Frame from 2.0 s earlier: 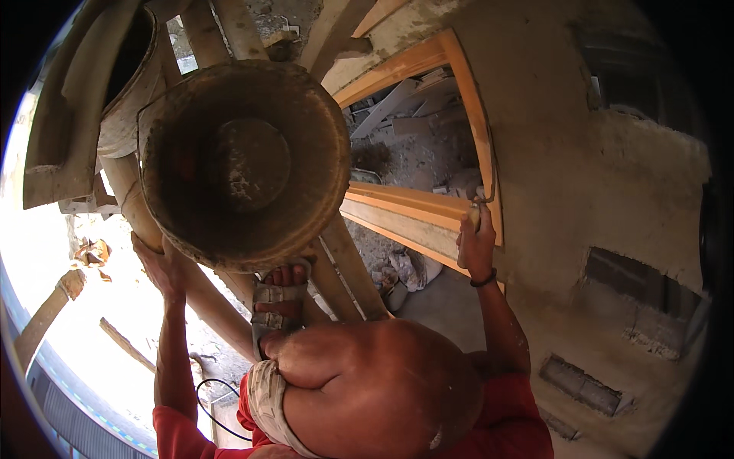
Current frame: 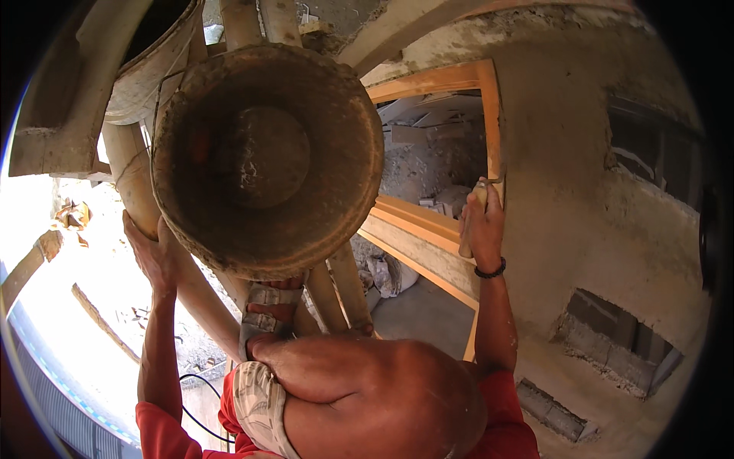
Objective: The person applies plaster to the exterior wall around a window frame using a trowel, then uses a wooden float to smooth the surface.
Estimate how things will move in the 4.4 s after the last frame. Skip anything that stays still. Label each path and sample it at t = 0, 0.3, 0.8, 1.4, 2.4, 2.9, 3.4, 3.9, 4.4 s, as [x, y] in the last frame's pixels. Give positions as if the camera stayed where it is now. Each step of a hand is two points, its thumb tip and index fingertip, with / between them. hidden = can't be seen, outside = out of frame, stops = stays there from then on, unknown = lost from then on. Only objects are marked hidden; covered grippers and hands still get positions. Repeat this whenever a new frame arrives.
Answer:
pointed metal trowel with wooden handle: [485, 184] [485, 177] [491, 161] [487, 174] [485, 136] [482, 130] [488, 124] [486, 131] [484, 129]
right hand: [471, 194]/[477, 180] [473, 185]/[477, 173] [477, 172]/[477, 162] [473, 182]/[479, 169] [470, 144]/[472, 142] [467, 137]/[469, 137] [475, 130]/[476, 135] [472, 139]/[473, 136] [468, 136]/[471, 135]

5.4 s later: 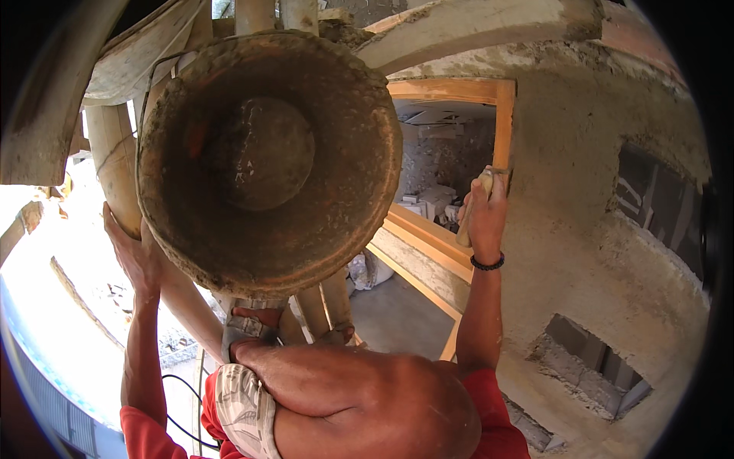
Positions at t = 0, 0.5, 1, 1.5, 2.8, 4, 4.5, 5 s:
pointed metal trowel with wooden handle: [491, 171] [493, 168] [497, 147] [493, 185] [497, 167] [484, 140] [492, 189] [495, 182]
right hand: [475, 179]/[481, 167] [479, 174]/[481, 171] [489, 163]/[483, 156] [481, 193]/[483, 183] [482, 174]/[483, 171] [466, 154]/[471, 144] [476, 197]/[484, 186] [482, 187]/[485, 179]

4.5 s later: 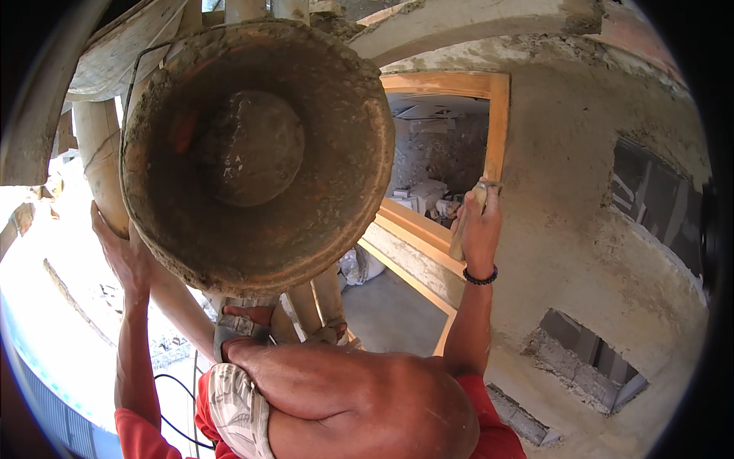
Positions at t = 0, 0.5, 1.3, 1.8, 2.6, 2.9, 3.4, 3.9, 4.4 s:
pointed metal trowel with wooden handle: [485, 184] [489, 177] [488, 170] [488, 149] [454, 107] [453, 96] [453, 86] [428, 117] [409, 182]
right hand: [470, 192]/[477, 180] [476, 181]/[478, 173] [473, 174]/[475, 171] [472, 156]/[476, 149] [450, 100]/[437, 100] [447, 86]/[432, 88] [442, 70]/[429, 71] [409, 112]/[404, 113] [391, 195]/[394, 184]

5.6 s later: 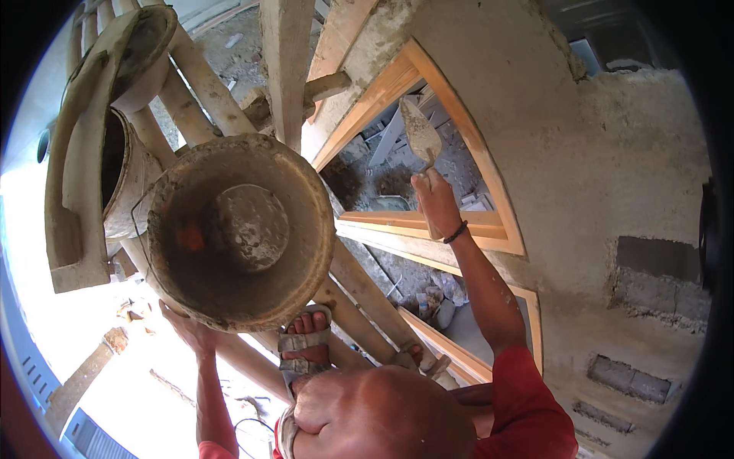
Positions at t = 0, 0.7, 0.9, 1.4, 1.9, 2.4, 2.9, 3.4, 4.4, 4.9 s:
pointed metal trowel with wooden handle: [428, 162] [469, 207] [459, 185] [459, 180] [456, 178] [444, 157] [434, 147] [436, 148] [424, 126] [420, 123]
right hand: [411, 178]/[416, 187] [454, 216]/[452, 223] [445, 197]/[445, 208] [444, 189]/[442, 197] [440, 186]/[438, 196] [429, 166]/[428, 178] [420, 156]/[420, 170] [420, 154]/[420, 168] [406, 134]/[407, 146] [402, 130]/[404, 142]

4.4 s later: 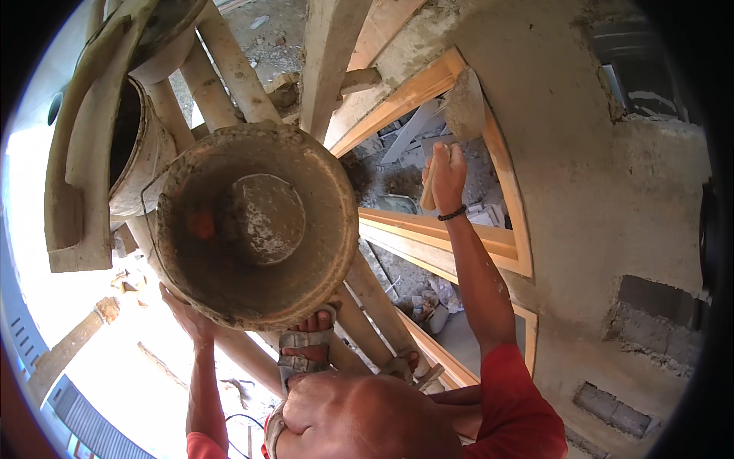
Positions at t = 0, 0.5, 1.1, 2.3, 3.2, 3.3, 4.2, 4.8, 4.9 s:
pointed metal trowel with wooden handle: [456, 138] [453, 134] [446, 123] [446, 128] [438, 136] [421, 162] [385, 229] [464, 250] [468, 251]
left hand: [196, 288]/[161, 279] [201, 288]/[162, 280] [200, 288]/[163, 282] [200, 288]/[162, 282] [201, 281]/[165, 284] [207, 274]/[171, 277] [198, 267]/[164, 269] [193, 270]/[160, 273] [192, 269]/[161, 273]
right hand: [438, 143]/[436, 155] [434, 138]/[434, 150] [428, 126]/[427, 138] [425, 131]/[426, 143] [415, 162]/[415, 170] [411, 175]/[409, 182] [397, 252]/[401, 245] [466, 276]/[466, 279] [468, 273]/[470, 275]

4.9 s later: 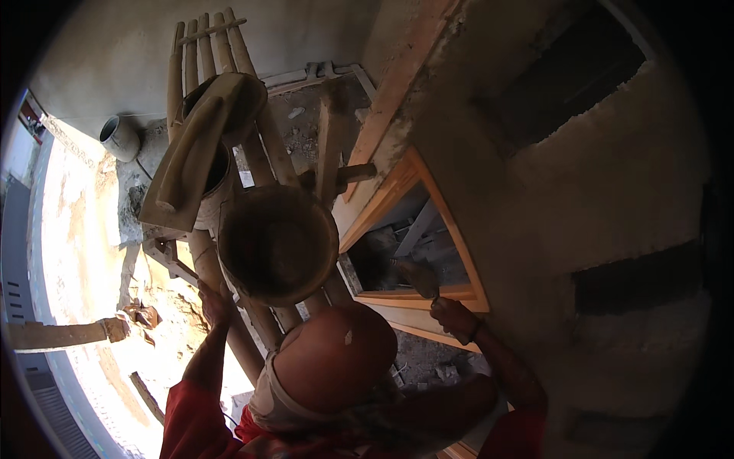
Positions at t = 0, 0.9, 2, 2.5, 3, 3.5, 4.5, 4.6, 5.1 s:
pointed metal trowel with wooden handle: [432, 294] [421, 293] [470, 296] [495, 296] [469, 315] [460, 311] [458, 280] [454, 273] [443, 235]
left hand: [224, 284]/[198, 281] [225, 297]/[199, 288] [217, 348]/[203, 337] [216, 342]/[201, 330] [225, 311]/[202, 295] [223, 321]/[206, 307] [222, 322]/[204, 309] [221, 318]/[203, 305] [226, 303]/[204, 291]
right hand: [433, 311]/[436, 314] [422, 307]/[419, 307] [455, 315]/[464, 309] [482, 317]/[490, 309] [449, 330]/[460, 327] [442, 318]/[454, 314] [438, 292]/[450, 285] [436, 285]/[447, 277] [426, 249]/[438, 241]

